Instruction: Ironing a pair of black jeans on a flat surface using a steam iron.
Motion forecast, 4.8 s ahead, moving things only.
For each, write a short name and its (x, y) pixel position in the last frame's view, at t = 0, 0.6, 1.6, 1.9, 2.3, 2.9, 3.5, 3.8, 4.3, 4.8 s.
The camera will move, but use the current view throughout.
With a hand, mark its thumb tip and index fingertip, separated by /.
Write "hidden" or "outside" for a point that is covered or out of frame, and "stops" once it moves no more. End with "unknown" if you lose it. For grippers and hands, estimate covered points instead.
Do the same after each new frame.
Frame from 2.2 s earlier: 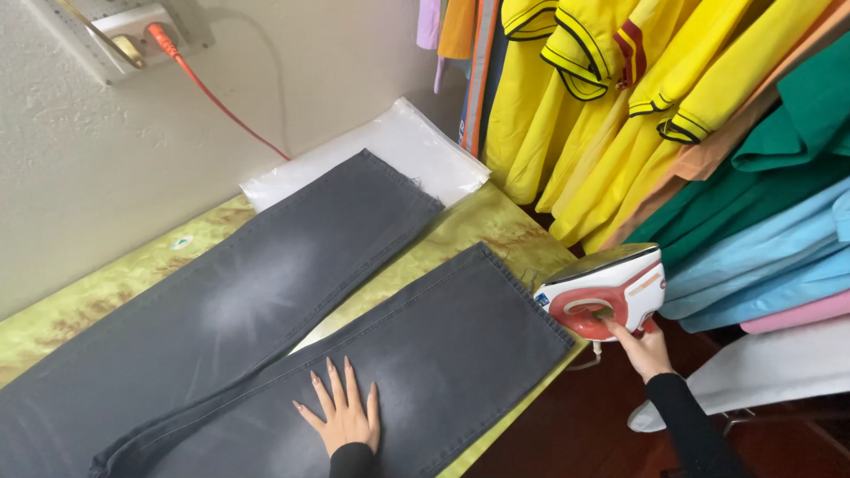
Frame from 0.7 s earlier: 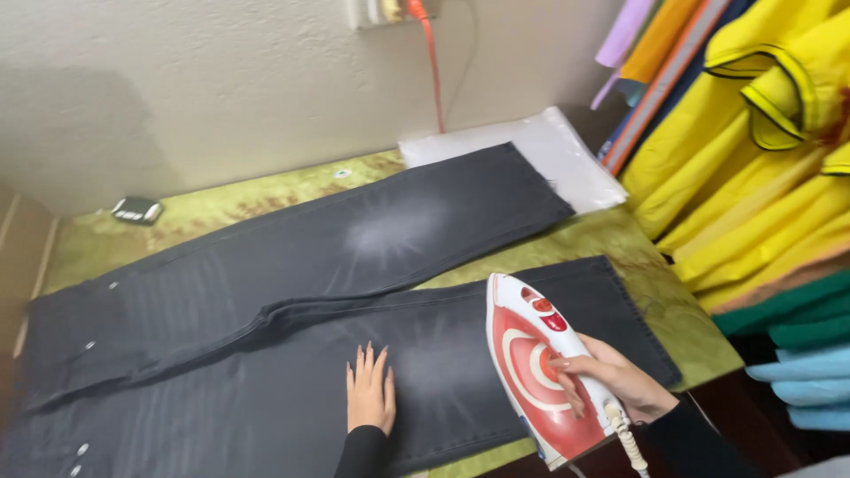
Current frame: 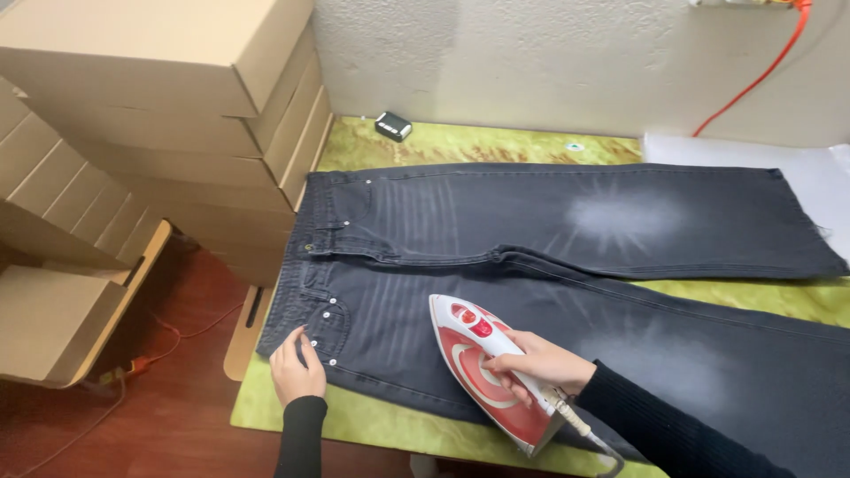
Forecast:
red and white steam iron: (491, 369) (375, 325) (418, 340) (404, 335) (358, 301) (387, 347) (365, 335) (346, 308) (381, 347) (363, 327)
left hand: (302, 341)/(303, 329) (285, 299)/(272, 292) (300, 291)/(292, 312) stops
right hand: (485, 366)/(486, 361) (374, 328)/(379, 330) (416, 351)/(422, 347) (401, 345)/(402, 339) (349, 303)/(354, 300) (383, 366)/(392, 362) (357, 343)/(372, 341) (331, 310)/(348, 316) (376, 356)/(377, 357) (348, 330)/(369, 333)

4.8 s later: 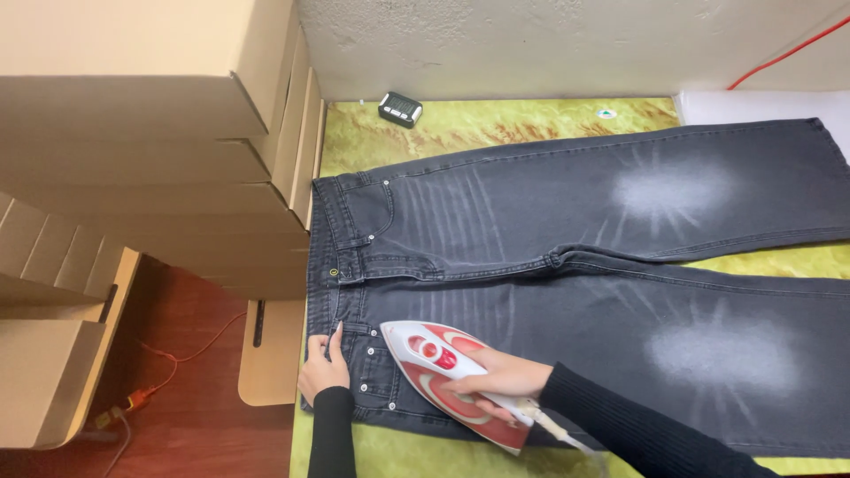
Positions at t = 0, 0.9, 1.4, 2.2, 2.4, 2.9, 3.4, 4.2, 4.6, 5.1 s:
red and white steam iron: (457, 381) (496, 410) (439, 359) (528, 363) (517, 368) (447, 357) (467, 391) (443, 373) (472, 372) (582, 373)
right hand: (442, 390)/(465, 386) (497, 429)/(507, 426) (419, 351)/(440, 362) (525, 350)/(523, 362) (508, 360)/(523, 380) (427, 355)/(452, 364) (450, 398)/(474, 406) (422, 369)/(430, 376) (458, 370)/(460, 378) (579, 358)/(585, 378)

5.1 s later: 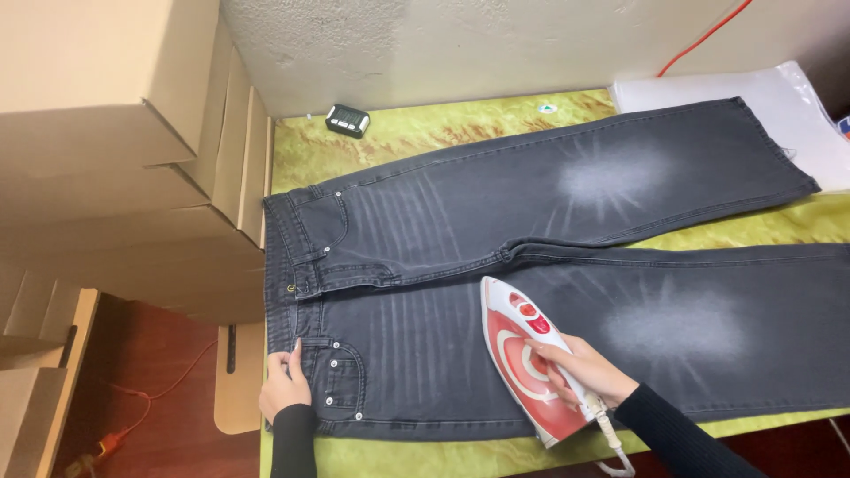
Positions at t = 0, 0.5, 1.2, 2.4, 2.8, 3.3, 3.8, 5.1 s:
red and white steam iron: (535, 357) (451, 376) (531, 361) (467, 354) (513, 394) (491, 364) (525, 355) (569, 365)
left hand: (296, 346)/(295, 366) (304, 353)/(278, 350) (424, 356)/(403, 326) (378, 361)/(365, 330) (383, 351)/(368, 326) (414, 367)/(389, 337) (425, 364)/(399, 340) (503, 355)/(489, 325)
right hand: (531, 343)/(539, 362) (435, 380)/(462, 401) (527, 350)/(508, 342) (444, 361)/(479, 367) (521, 416)/(532, 420) (476, 366)/(504, 372) (505, 347)/(534, 363) (557, 355)/(554, 366)

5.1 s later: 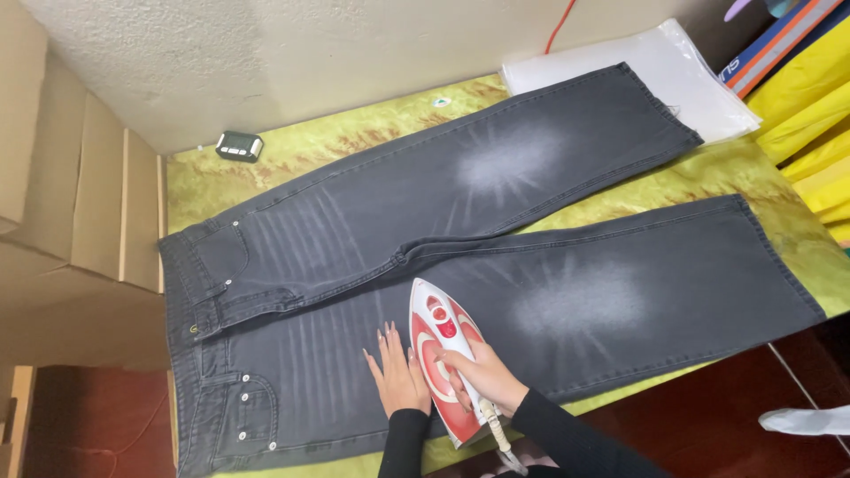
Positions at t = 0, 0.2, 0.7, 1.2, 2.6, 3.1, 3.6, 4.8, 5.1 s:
red and white steam iron: (450, 358) (486, 347) (557, 324) (494, 346) (516, 346) (604, 325) (583, 342) (552, 357) (466, 388)
left hand: (409, 356)/(394, 328) (421, 353)/(405, 324) (421, 353)/(402, 325) (414, 355)/(397, 327) (419, 352)/(400, 325) (422, 352)/(400, 326) (420, 358)/(396, 335) (373, 416)/(333, 412) (320, 461)/(278, 466)
right hand: (436, 352)/(438, 362) (474, 336)/(486, 358) (553, 306)/(562, 327) (476, 338)/(475, 335) (503, 334)/(502, 346) (611, 305)/(596, 312) (578, 327)/(560, 332) (570, 364)/(577, 364) (480, 394)/(471, 394)

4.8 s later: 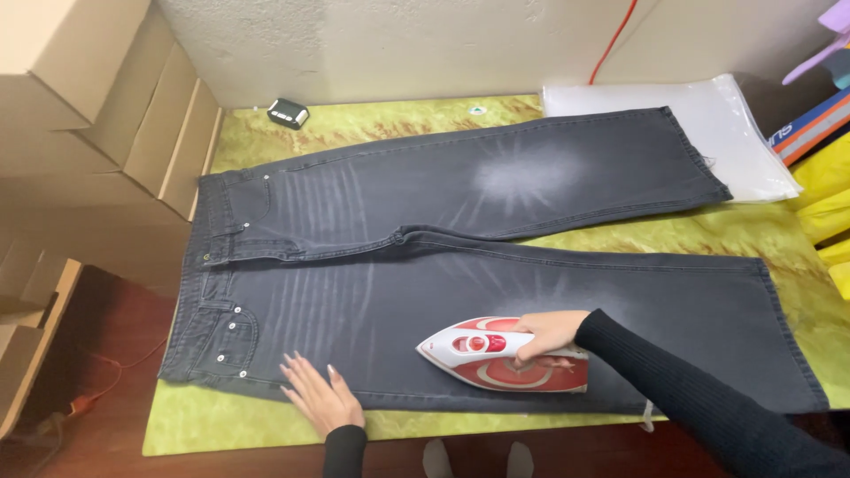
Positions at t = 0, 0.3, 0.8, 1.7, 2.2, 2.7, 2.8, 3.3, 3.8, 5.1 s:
red and white steam iron: (505, 356) (414, 361) (319, 354) (276, 303) (357, 310) (464, 311) (479, 312) (389, 335) (289, 320) (500, 353)
left hand: (330, 371)/(296, 356) (273, 398)/(236, 391) (256, 393)/(217, 384) (292, 371)/(255, 355) (294, 371)/(259, 355) (294, 371)/(259, 355) (294, 372)/(260, 356) (296, 371)/(261, 359) (283, 377)/(243, 365) (314, 363)/(304, 336)
right hand: (520, 366)/(527, 368) (425, 369)/(418, 368) (314, 364)/(316, 359) (251, 298)/(269, 300) (332, 300)/(362, 313) (455, 298)/(478, 311) (470, 299)/(491, 312) (380, 338)/(404, 347) (263, 319)/(283, 326) (487, 349)/(509, 362)

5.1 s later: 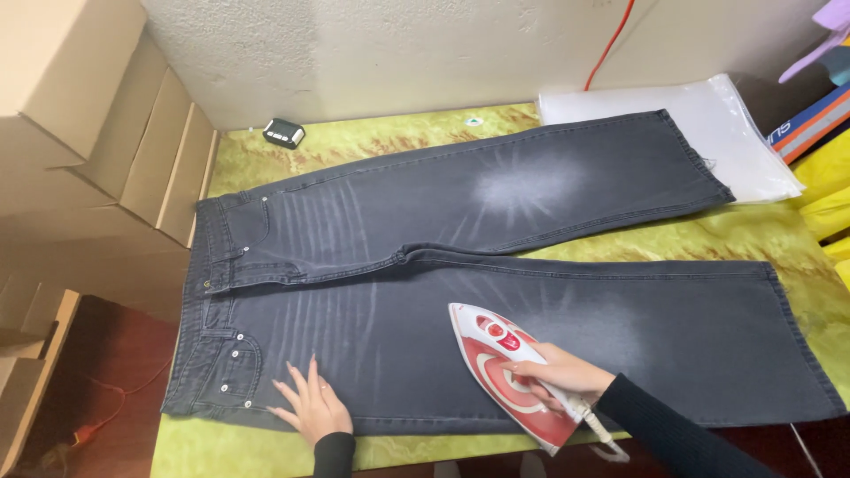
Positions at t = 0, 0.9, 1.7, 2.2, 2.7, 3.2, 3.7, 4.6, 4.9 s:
red and white steam iron: (514, 372) (482, 344) (485, 364) (515, 358) (608, 359) (477, 364) (537, 362) (561, 370) (487, 357)
left hand: (323, 386)/(311, 359) (403, 359)/(380, 332) (400, 358)/(380, 331) (402, 360)/(380, 332) (401, 360)/(381, 334) (397, 360)/(379, 332) (404, 360)/(381, 334) stops
right hand: (501, 368)/(525, 381) (465, 331)/(480, 352) (474, 355)/(487, 373) (509, 348)/(517, 363) (618, 337)/(607, 343) (463, 355)/(482, 380) (532, 348)/(523, 352) (557, 355)/(556, 369) (473, 348)/(486, 359)

